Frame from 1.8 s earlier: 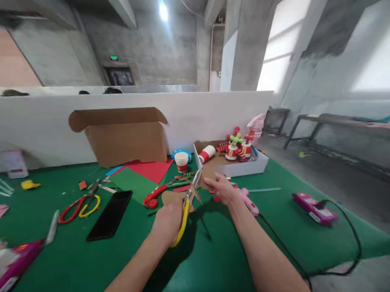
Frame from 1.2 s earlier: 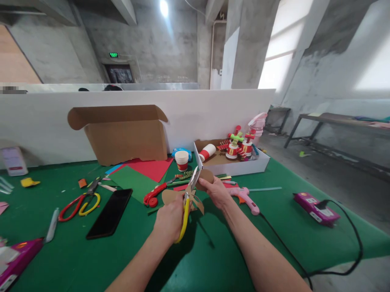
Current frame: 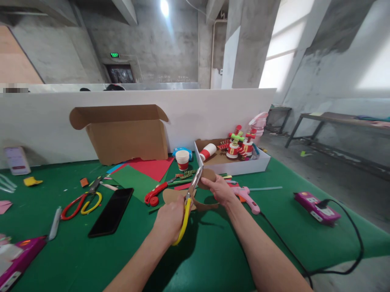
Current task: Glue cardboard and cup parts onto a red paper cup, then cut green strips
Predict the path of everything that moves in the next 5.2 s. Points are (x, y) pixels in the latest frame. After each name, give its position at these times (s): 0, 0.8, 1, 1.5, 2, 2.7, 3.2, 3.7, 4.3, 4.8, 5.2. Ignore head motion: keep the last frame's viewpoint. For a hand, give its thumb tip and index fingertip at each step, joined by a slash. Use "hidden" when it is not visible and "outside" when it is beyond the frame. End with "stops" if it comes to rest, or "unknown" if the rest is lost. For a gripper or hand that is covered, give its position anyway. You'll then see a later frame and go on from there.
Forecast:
large scissors with red and yellow handles: (190, 193) (190, 195) (175, 183) (170, 186) (163, 183) (181, 188) (186, 194) stops
brown cardboard circle: (208, 178) (211, 178) (206, 176) (187, 191) (182, 187) (207, 178) stops
thin curved cardboard offcut: (205, 207) (192, 204) stops
left hand: (186, 205)/(183, 203) (188, 203)/(185, 202) (185, 191)/(180, 192) (187, 194)/(177, 191) (181, 189)/(171, 189) (182, 196)/(179, 197) (184, 202)/(180, 200) stops
right hand: (200, 179)/(200, 176) (205, 179)/(205, 176) (201, 176)/(201, 172) (184, 194)/(183, 186) (193, 174)/(189, 181) (201, 173)/(205, 171) (200, 173)/(204, 170) stops

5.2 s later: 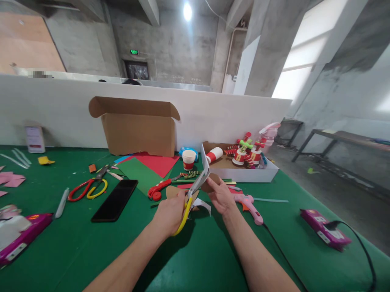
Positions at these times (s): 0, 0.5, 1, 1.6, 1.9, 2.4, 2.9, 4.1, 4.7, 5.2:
large scissors with red and yellow handles: (191, 193) (192, 193) (191, 193) (191, 194) (191, 194) (192, 194) (193, 195) (180, 183) (174, 183) (171, 190)
brown cardboard circle: (211, 182) (212, 182) (211, 182) (212, 182) (212, 182) (212, 182) (214, 182) (209, 185) (194, 194) (216, 176)
left hand: (189, 203)/(184, 199) (189, 203)/(186, 196) (189, 204)/(184, 197) (189, 205)/(185, 196) (188, 205)/(185, 195) (190, 205)/(186, 195) (188, 206)/(185, 198) (189, 190)/(183, 196) (193, 193)/(184, 191) (166, 199)/(161, 199)
right hand: (205, 177)/(208, 174) (205, 177)/(206, 175) (205, 178)/(206, 175) (205, 178)/(206, 175) (206, 178)/(207, 175) (206, 179)/(207, 175) (208, 179)/(208, 175) (206, 178)/(205, 177) (197, 180)/(195, 186) (220, 169)/(220, 173)

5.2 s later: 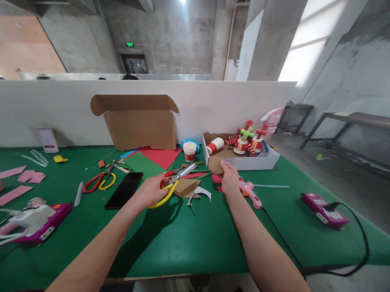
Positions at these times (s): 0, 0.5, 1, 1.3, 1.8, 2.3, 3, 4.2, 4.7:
large scissors with red and yellow handles: (173, 179) (178, 198) (174, 194) (175, 195) (179, 195) stops
brown cardboard circle: (216, 165) (222, 165) (208, 174) (200, 186) (204, 175) (207, 173) (205, 171) (204, 171) (195, 202)
thin curved cardboard offcut: (200, 191) (200, 191) (200, 191) (200, 191) (200, 191) (191, 180) (189, 172) hidden hidden
left hand: (169, 188)/(164, 188) (167, 205)/(167, 203) (165, 204)/(165, 200) (164, 205)/(165, 200) (176, 197)/(175, 195) (185, 178)/(185, 182) (186, 173)/(186, 177) (202, 281)/outside (188, 176)/(190, 178)
right hand: (219, 158)/(220, 162) (227, 160)/(228, 164) (210, 165)/(209, 169) (196, 177)/(199, 183) (205, 167)/(205, 170) (209, 167)/(209, 170) (208, 166)/(208, 170) (208, 165)/(208, 172) (198, 188)/(198, 188)

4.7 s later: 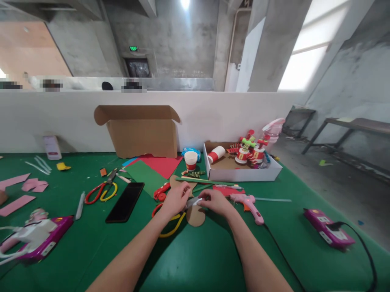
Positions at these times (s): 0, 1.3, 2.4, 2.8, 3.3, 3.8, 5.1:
large scissors with red and yellow handles: (183, 208) (183, 208) (185, 205) (187, 205) (159, 227) (163, 209) (163, 209)
red and white paper cup: (191, 158) (190, 153) (213, 180) (208, 185) (203, 191) (200, 194) (172, 182)
left hand: (189, 189)/(190, 191) (187, 152)/(189, 156) (189, 207)/(191, 200) (184, 208)/(190, 199) (179, 208)/(181, 201) (191, 202)/(192, 188) (185, 187)/(180, 174)
right hand: (199, 202)/(198, 201) (200, 186)/(199, 193) (215, 175)/(215, 174) (210, 178)/(211, 178) (209, 175)/(209, 187) (205, 176)/(203, 187) (253, 214)/(257, 215)

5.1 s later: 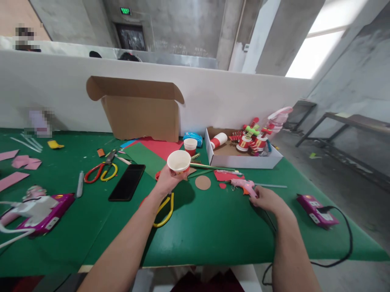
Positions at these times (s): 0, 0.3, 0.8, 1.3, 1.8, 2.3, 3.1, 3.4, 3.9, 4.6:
red and white paper cup: (179, 165) (194, 185) (201, 202) (205, 204) (203, 208) stops
pink hot glue gun: (246, 187) (242, 173) (214, 162) (217, 164) (216, 170) stops
left hand: (191, 171)/(185, 158) (196, 197)/(198, 179) (196, 219)/(207, 192) (201, 219)/(209, 198) (199, 222)/(206, 202) stops
right hand: (253, 198)/(256, 199) (248, 183)/(246, 180) (218, 167)/(219, 169) (218, 170)/(217, 167) (216, 176)/(215, 171) (216, 176)/(216, 179) (215, 175)/(215, 177) (215, 175)/(216, 177) (217, 175)/(218, 177) (218, 176)/(219, 178)

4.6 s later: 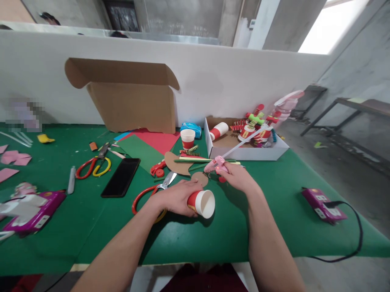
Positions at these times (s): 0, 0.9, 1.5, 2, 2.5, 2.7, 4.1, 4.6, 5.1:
red and white paper cup: (201, 203) (201, 203) (196, 202) (201, 209) (202, 209) (203, 209) hidden (203, 209) (206, 211)
pink hot glue gun: (218, 164) (219, 163) (216, 162) (213, 164) (211, 163) (210, 164) (210, 165) (209, 165) (214, 162)
right hand: (218, 169)/(219, 171) (219, 170)/(222, 174) (217, 169)/(218, 171) (214, 170)/(216, 174) (212, 169)/(214, 172) (211, 169)/(213, 173) (209, 170)/(211, 173) (209, 171)/(211, 174) (214, 168)/(216, 172)

